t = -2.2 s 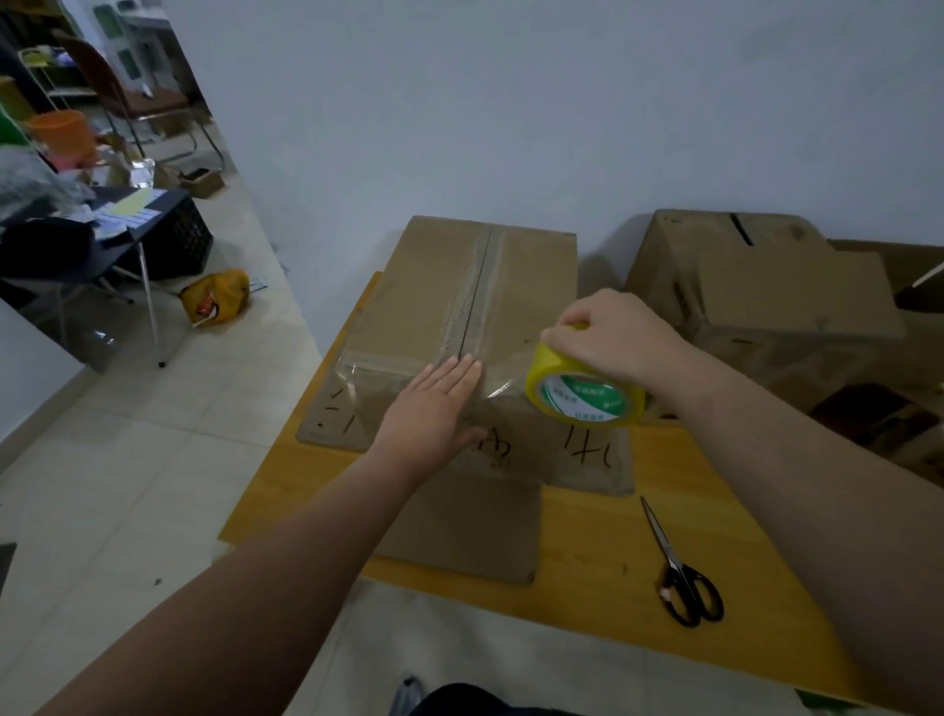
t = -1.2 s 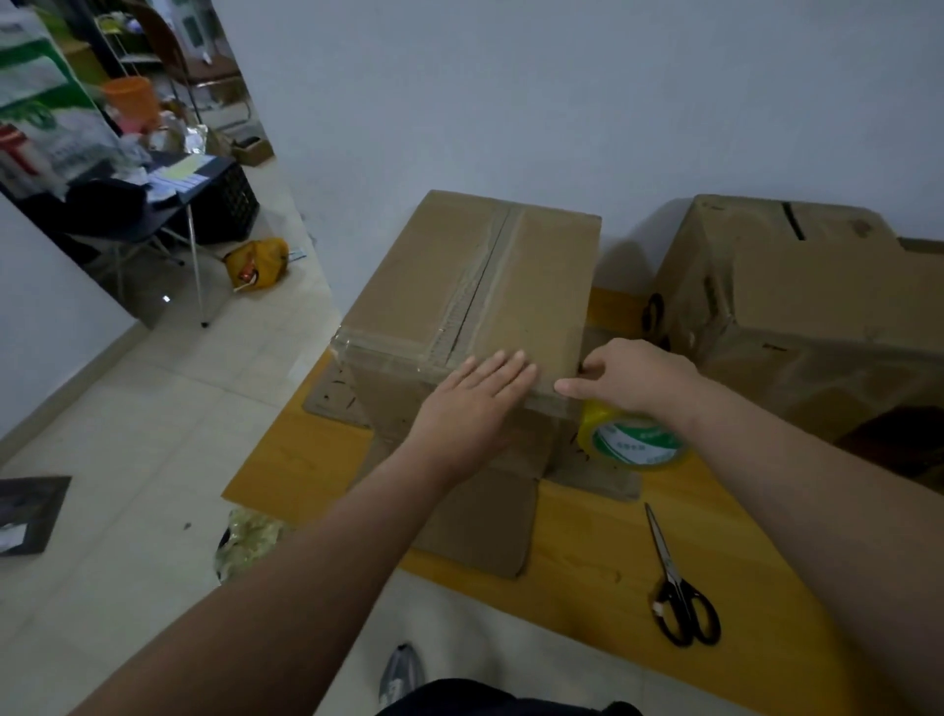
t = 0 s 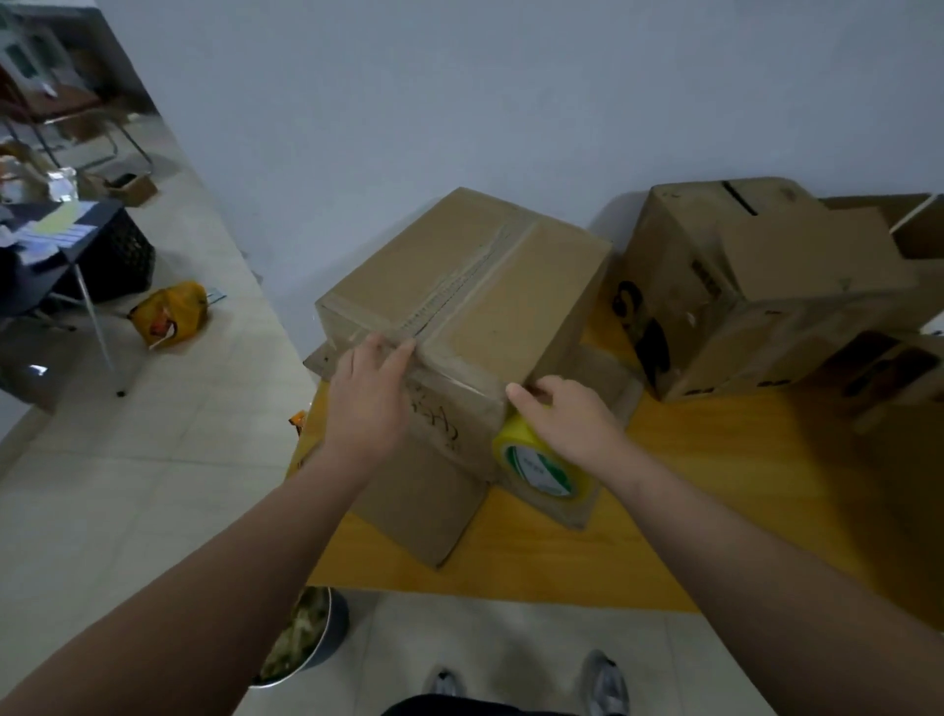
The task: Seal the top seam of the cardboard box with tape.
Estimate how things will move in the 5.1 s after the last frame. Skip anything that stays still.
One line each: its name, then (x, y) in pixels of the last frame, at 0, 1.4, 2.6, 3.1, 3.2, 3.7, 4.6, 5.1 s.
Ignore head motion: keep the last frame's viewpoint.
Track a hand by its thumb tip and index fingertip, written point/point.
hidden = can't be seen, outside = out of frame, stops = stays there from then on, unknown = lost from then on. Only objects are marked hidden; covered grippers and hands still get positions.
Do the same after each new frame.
brown cardboard box with taped seam and handwriting: (465, 337) (531, 330) stops
yellow roll of packing tape: (540, 461) (552, 483) (528, 490) (565, 491) (573, 486) (563, 481) (552, 507) (548, 499)
black-handled scissors: (722, 537) (722, 537) (722, 537) (722, 537) (722, 537) (697, 524) (590, 424) (567, 422)
left hand: (394, 382)/(405, 326) (522, 440)/(503, 448) (507, 451)/(488, 455) (562, 463)/(516, 464) (570, 463)/(522, 463) (558, 465)/(515, 464) (515, 467)/(517, 473) (511, 460)/(510, 465)
right hand: (509, 381)/(526, 394) (504, 414)/(472, 388) (490, 419)/(471, 368) (603, 448)/(585, 428) (637, 487)/(637, 467) (712, 539)/(690, 505) (603, 451)/(576, 422) (576, 440)/(544, 424)

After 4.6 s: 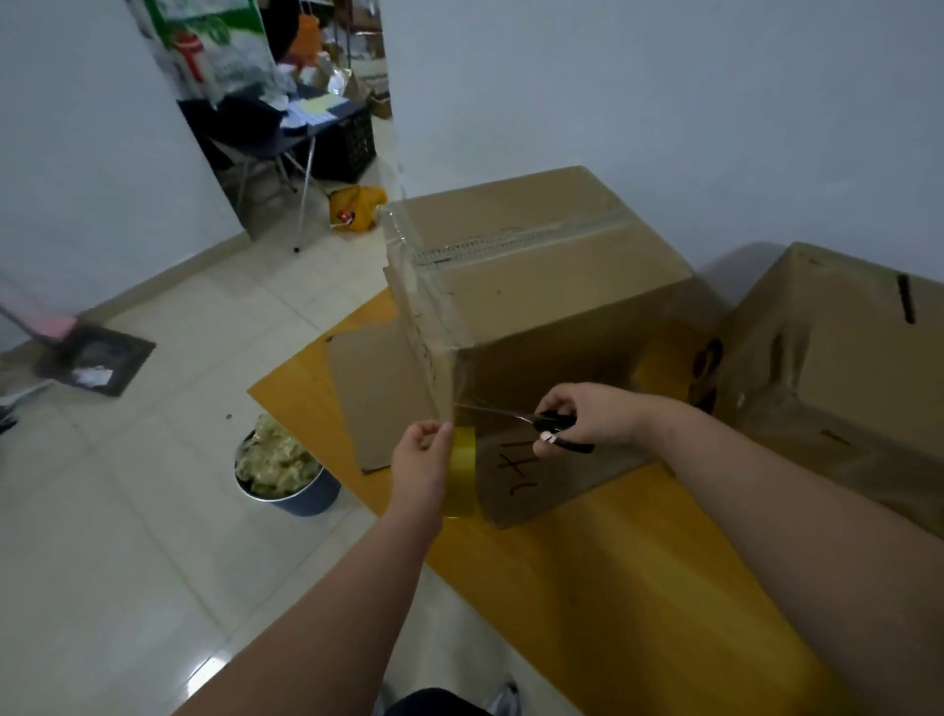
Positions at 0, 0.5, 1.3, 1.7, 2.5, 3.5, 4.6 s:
yellow roll of packing tape: (459, 472) (463, 460) (470, 503) (607, 550) (697, 578) (701, 568) (648, 550)
black-handled scissors: (534, 421) (515, 407) (587, 473) (726, 601) stops
left hand: (446, 417)/(449, 426) (449, 411)/(449, 417) (475, 453)/(475, 457) (613, 519)/(611, 504) (695, 553)/(692, 517) (689, 549)/(687, 526) (655, 590)/(695, 550)
right hand: (528, 450)/(532, 418) (510, 426)/(503, 402) (568, 498)/(586, 472) (715, 622)/(731, 622) (708, 523)/(705, 530) (723, 527)/(709, 494) (726, 577)/(717, 567)

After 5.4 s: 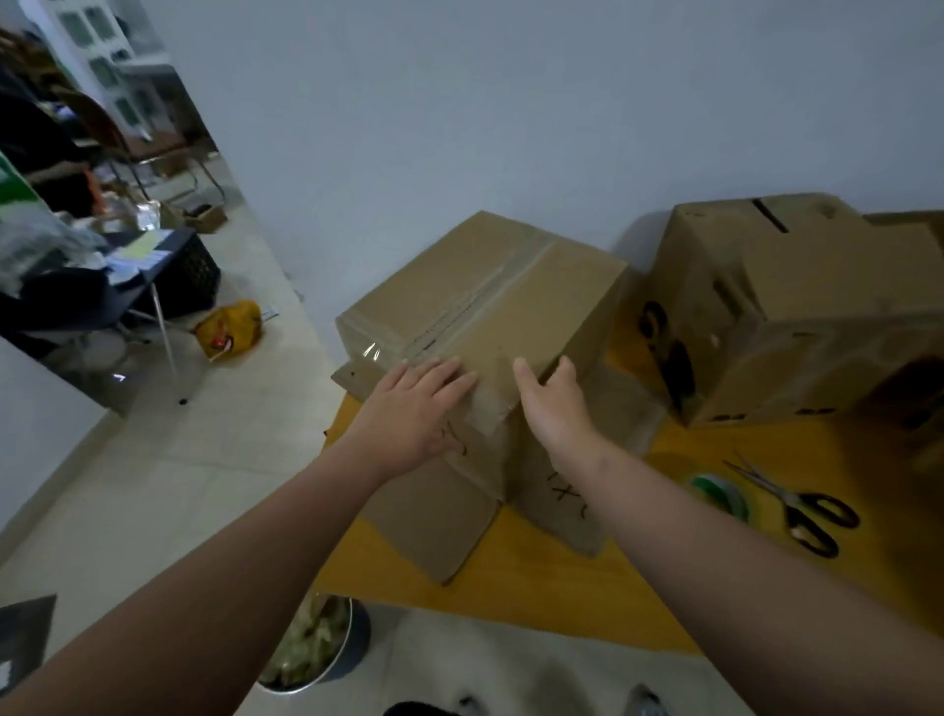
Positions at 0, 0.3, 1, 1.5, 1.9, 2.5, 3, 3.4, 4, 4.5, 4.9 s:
left hand: (471, 437)/(476, 365) (437, 405)/(465, 350) (544, 438)/(549, 355) (539, 437)/(546, 356) (536, 433)/(544, 355) (409, 417)/(425, 375) (434, 366)/(447, 343) (459, 412)/(451, 339) (554, 365)/(553, 324) (557, 392)/(547, 324) (571, 392)/(549, 326)
right hand: (521, 354)/(566, 349) (508, 363)/(564, 355) (607, 458)/(646, 415) (588, 432)/(570, 354) (582, 423)/(569, 361) (596, 422)/(569, 369) (450, 346)/(452, 318) (445, 396)/(483, 370) (542, 356)/(539, 323) (590, 355)/(573, 330) (585, 376)/(594, 323)

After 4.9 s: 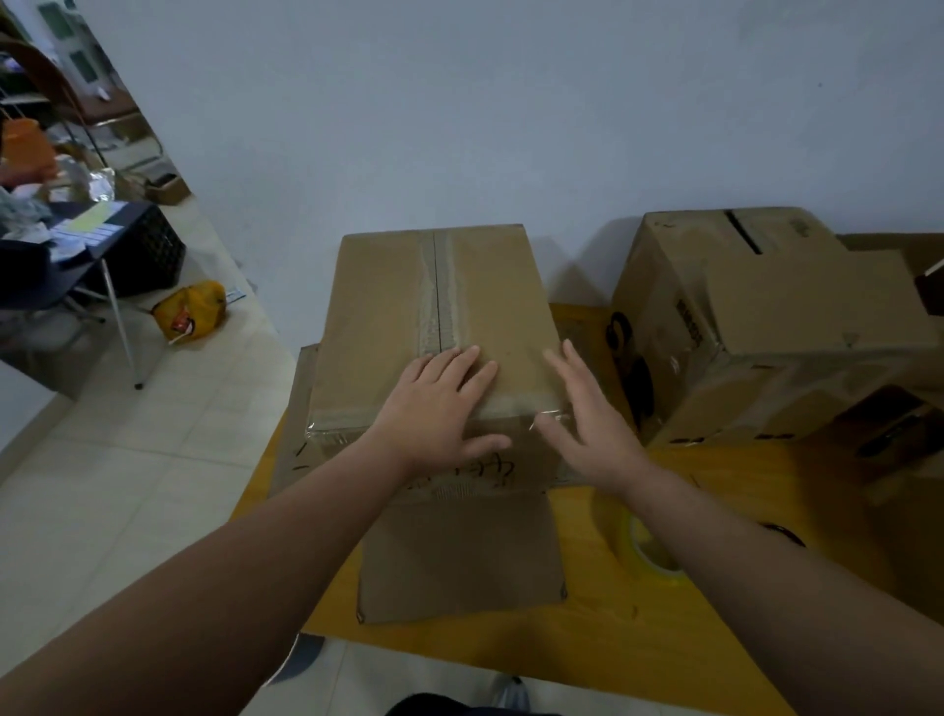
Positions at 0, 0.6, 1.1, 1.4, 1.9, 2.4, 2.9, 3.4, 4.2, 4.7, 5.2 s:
brown cardboard box with taped seam and handwriting: (440, 372) (440, 365) (415, 374) (342, 395) (360, 390) (363, 390) (327, 415) (428, 391) (432, 411) stops
yellow roll of packing tape: (656, 545) (656, 545) (656, 545) (656, 545) (656, 545) (656, 545) (656, 545) (660, 540) (536, 401) (386, 462) (369, 424)
left hand: (511, 427)/(495, 348) (410, 412)/(398, 386) (287, 456)/(338, 408) (322, 504)/(348, 459) (241, 428)/(251, 354) (240, 471)/(226, 387) (371, 530)/(403, 458) (545, 461)/(558, 404) (482, 373)/(475, 379) (331, 376)/(332, 427) (298, 377)/(308, 402)
right hand: (529, 407)/(544, 347) (563, 347)/(555, 360) (518, 352)/(560, 354) (383, 395)/(464, 393) (452, 361)/(478, 347) (323, 385)/(449, 410) (443, 394)/(447, 375) (624, 564)/(631, 553) (597, 443)/(587, 392) (392, 456)/(411, 402) (430, 370)/(433, 404)

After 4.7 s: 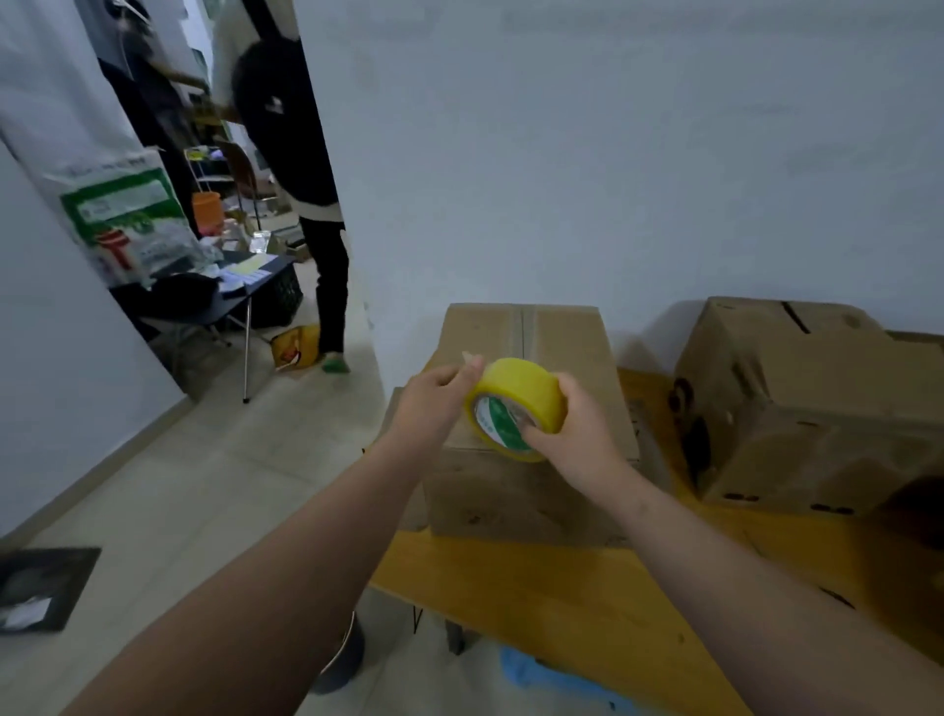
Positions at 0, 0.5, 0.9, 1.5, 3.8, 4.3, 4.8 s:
yellow roll of packing tape: (516, 407) (510, 376) (545, 414) (515, 424) (465, 421) stops
left hand: (484, 354)/(476, 390) (460, 355)/(465, 371) (403, 357)/(407, 376) (387, 418)/(398, 431) (400, 436)/(421, 435) (426, 470)/(434, 404) (432, 460)/(448, 436)
right hand: (510, 418)/(528, 384) (552, 355)/(550, 378) (537, 360)/(543, 368) (520, 377)/(532, 397) (454, 390)/(460, 373) (457, 386)/(463, 372) (460, 383)/(467, 370)

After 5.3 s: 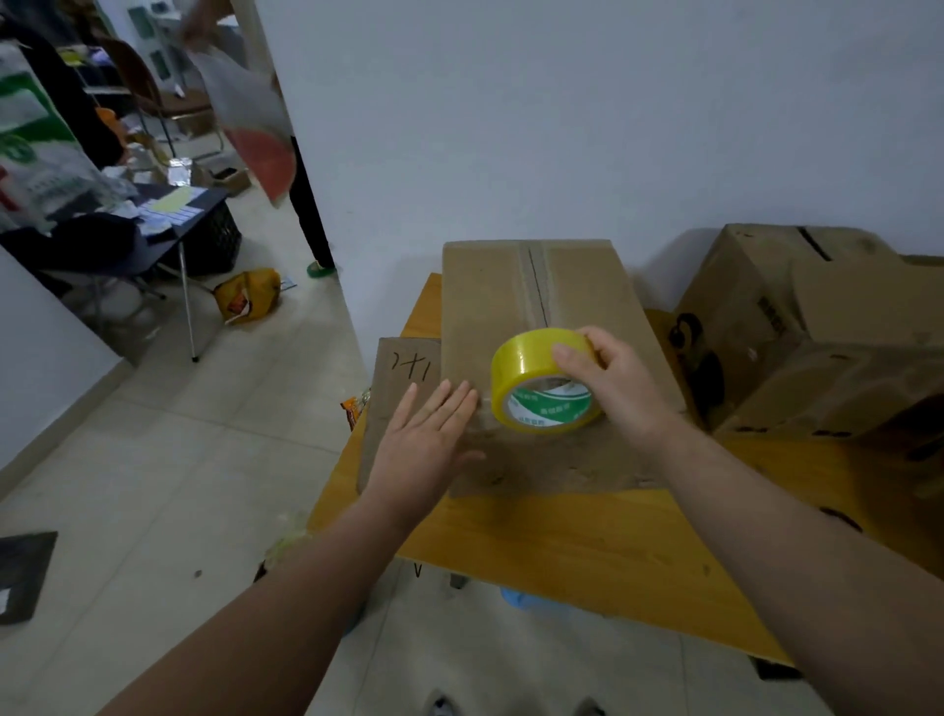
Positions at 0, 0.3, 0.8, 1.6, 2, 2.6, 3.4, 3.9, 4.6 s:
brown cardboard box with taped seam and handwriting: (553, 366) (553, 366) (553, 366) (553, 366) (553, 366) (553, 366) (553, 366) (500, 376) (552, 380)
yellow roll of packing tape: (546, 381) (631, 356) (651, 398) (749, 383) (723, 395) (784, 409) (758, 445) (582, 503) (457, 521)
left hand: (482, 446)/(472, 386) (475, 432)/(472, 374) (541, 445)/(511, 371) (578, 436)/(558, 365) (631, 438)/(604, 370) (620, 432)/(605, 370) (664, 432)/(666, 376) (557, 441)/(529, 424) (523, 434)/(535, 376)
right hand: (538, 347)/(553, 359) (588, 304)/(613, 317) (604, 355)/(626, 357) (688, 326)/(734, 346) (678, 343)/(695, 351) (695, 362)/(765, 369) (672, 404)/(736, 413) (586, 456)/(574, 463) (542, 431)/(539, 367)

